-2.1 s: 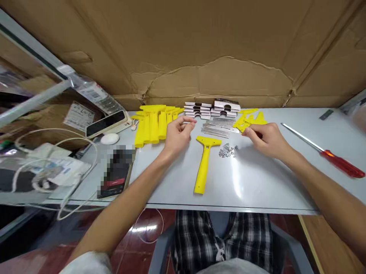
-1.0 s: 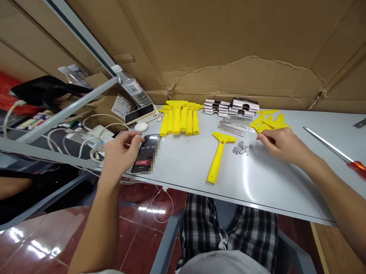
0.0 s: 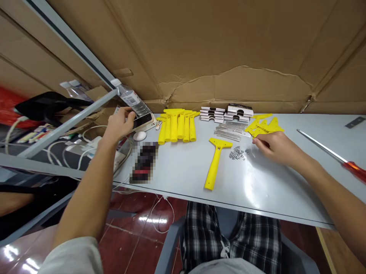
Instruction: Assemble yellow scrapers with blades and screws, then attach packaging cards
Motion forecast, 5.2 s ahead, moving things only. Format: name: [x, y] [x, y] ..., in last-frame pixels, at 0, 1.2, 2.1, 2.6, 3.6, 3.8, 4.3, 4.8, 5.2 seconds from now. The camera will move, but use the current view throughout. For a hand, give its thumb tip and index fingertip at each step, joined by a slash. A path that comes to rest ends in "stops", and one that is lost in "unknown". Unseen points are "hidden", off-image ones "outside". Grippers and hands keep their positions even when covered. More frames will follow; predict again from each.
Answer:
right hand: [255, 142]/[265, 150] [254, 145]/[261, 152] [256, 150]/[252, 150] [255, 150]/[252, 150] [254, 151]/[252, 150] [254, 150]/[252, 150] [254, 151]/[252, 149] [254, 150]/[252, 149] [264, 138]/[264, 138]

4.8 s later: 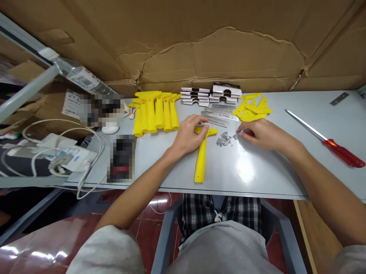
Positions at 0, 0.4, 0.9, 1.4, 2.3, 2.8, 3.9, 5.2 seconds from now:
yellow scraper handle: [202, 153] [202, 153] [191, 142] [196, 145] [196, 145] [196, 147] [197, 152] [200, 155]
steel scraper blade: hidden hidden hidden hidden [217, 113] [220, 115] [209, 130] [240, 126]
left hand: [208, 126]/[209, 123] [205, 132]/[199, 124] [207, 136]/[204, 120] [210, 126]/[206, 128] [207, 125]/[203, 123] [211, 128]/[208, 123] [216, 135]/[213, 129] [215, 134]/[216, 132]
right hand: [242, 135]/[240, 134] [252, 122]/[252, 122] [247, 126]/[249, 117] [246, 125]/[245, 120] [231, 120]/[232, 126] [232, 119]/[231, 123] [222, 136]/[225, 133] [239, 119]/[246, 100]

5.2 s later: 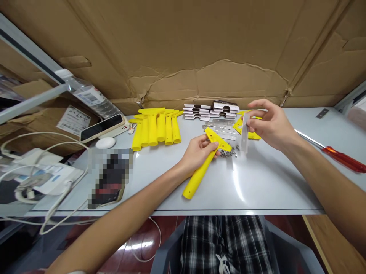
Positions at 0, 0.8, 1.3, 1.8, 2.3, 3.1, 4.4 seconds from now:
yellow scraper handle: [205, 165] [207, 175] [204, 176] [201, 173] [207, 171] [204, 166] [206, 164]
steel scraper blade: [245, 133] [231, 153] [223, 149] [217, 142] [218, 140] [213, 135] [214, 134]
left hand: [220, 143]/[220, 142] [232, 154]/[227, 153] [223, 146]/[221, 152] [220, 141]/[218, 149] [218, 140]/[216, 146] [210, 136]/[208, 140] [210, 135]/[208, 139]
right hand: [243, 125]/[247, 109] [223, 144]/[225, 135] [224, 151]/[227, 153] [224, 156]/[227, 156] [226, 151]/[230, 154] [242, 142]/[239, 144] [238, 133]/[245, 138]

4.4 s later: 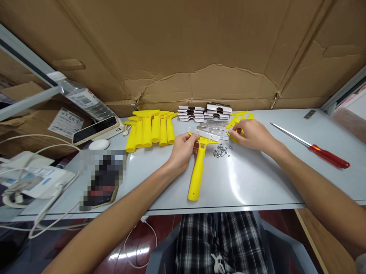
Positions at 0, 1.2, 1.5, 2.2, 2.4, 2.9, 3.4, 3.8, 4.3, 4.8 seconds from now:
yellow scraper handle: [199, 164] [221, 165] [221, 162] [222, 163] [222, 163] [224, 161] [225, 160] [226, 161] [227, 160] [223, 162]
steel scraper blade: [206, 135] [214, 135] [214, 134] [215, 134] [214, 134] [211, 135] hidden hidden hidden [212, 132]
yellow blade clamp plate: hidden hidden [236, 135] [242, 119] [234, 119] [224, 127] [215, 135] stops
right hand: [230, 133]/[237, 139] [229, 127]/[230, 130] [235, 141]/[237, 138] [243, 123]/[248, 120] [234, 123]/[237, 110] [229, 123]/[233, 120] [223, 127]/[225, 131] [223, 128]/[224, 130] [223, 127]/[224, 129] [222, 133]/[225, 127]

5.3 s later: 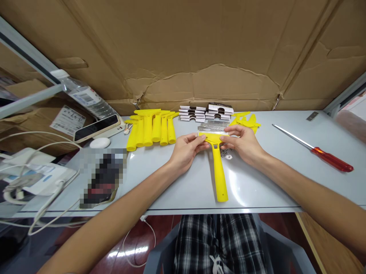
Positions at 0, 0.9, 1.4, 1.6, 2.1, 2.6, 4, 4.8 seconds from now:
yellow scraper handle: [218, 165] [216, 166] [216, 165] [215, 164] [214, 164] [213, 164] [195, 163] [194, 162]
yellow blade clamp plate: [213, 138] [213, 139] [212, 137] [212, 136] [212, 137] [211, 136] [206, 137] [206, 136]
left hand: [208, 135]/[206, 138] [208, 137]/[204, 140] [208, 136]/[203, 138] [208, 136]/[204, 134] [209, 138]/[203, 129] [213, 140]/[215, 145] [207, 141]/[206, 144] [206, 140]/[206, 143]
right hand: [219, 137]/[225, 130] [223, 133]/[223, 133] [222, 135]/[224, 129] [222, 135]/[224, 127] [222, 135]/[222, 132] [222, 136]/[222, 131] [237, 140]/[231, 139] [232, 145]/[225, 146]

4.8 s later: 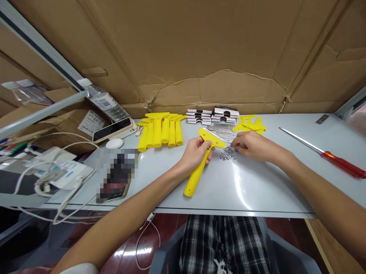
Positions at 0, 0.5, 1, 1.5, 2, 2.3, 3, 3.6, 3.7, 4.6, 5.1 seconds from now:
yellow scraper handle: [200, 163] [200, 163] [201, 164] [201, 164] [201, 167] [200, 166] [201, 177] stops
yellow blade clamp plate: [212, 139] [211, 138] [212, 139] [213, 140] [216, 143] [215, 142] [224, 153] stops
small metal screw: hidden hidden hidden hidden hidden [229, 147] [219, 146] [219, 148] [219, 148] hidden hidden
left hand: [212, 142]/[212, 145] [212, 143]/[212, 146] [212, 143]/[212, 147] [213, 145]/[214, 148] [215, 148]/[217, 151] [214, 147]/[216, 150] [223, 159]/[223, 161] [223, 160]/[223, 162] [223, 160]/[223, 162] [222, 158]/[221, 161] [223, 157]/[221, 161]
right hand: [238, 147]/[231, 149] [233, 149]/[229, 150] [233, 148]/[230, 149] [234, 149]/[234, 151] [237, 144]/[233, 144] [232, 147]/[231, 148] [221, 147]/[220, 146] [217, 152]/[225, 143] [217, 151]/[226, 143] [222, 150]/[218, 151] [222, 152]/[221, 149]

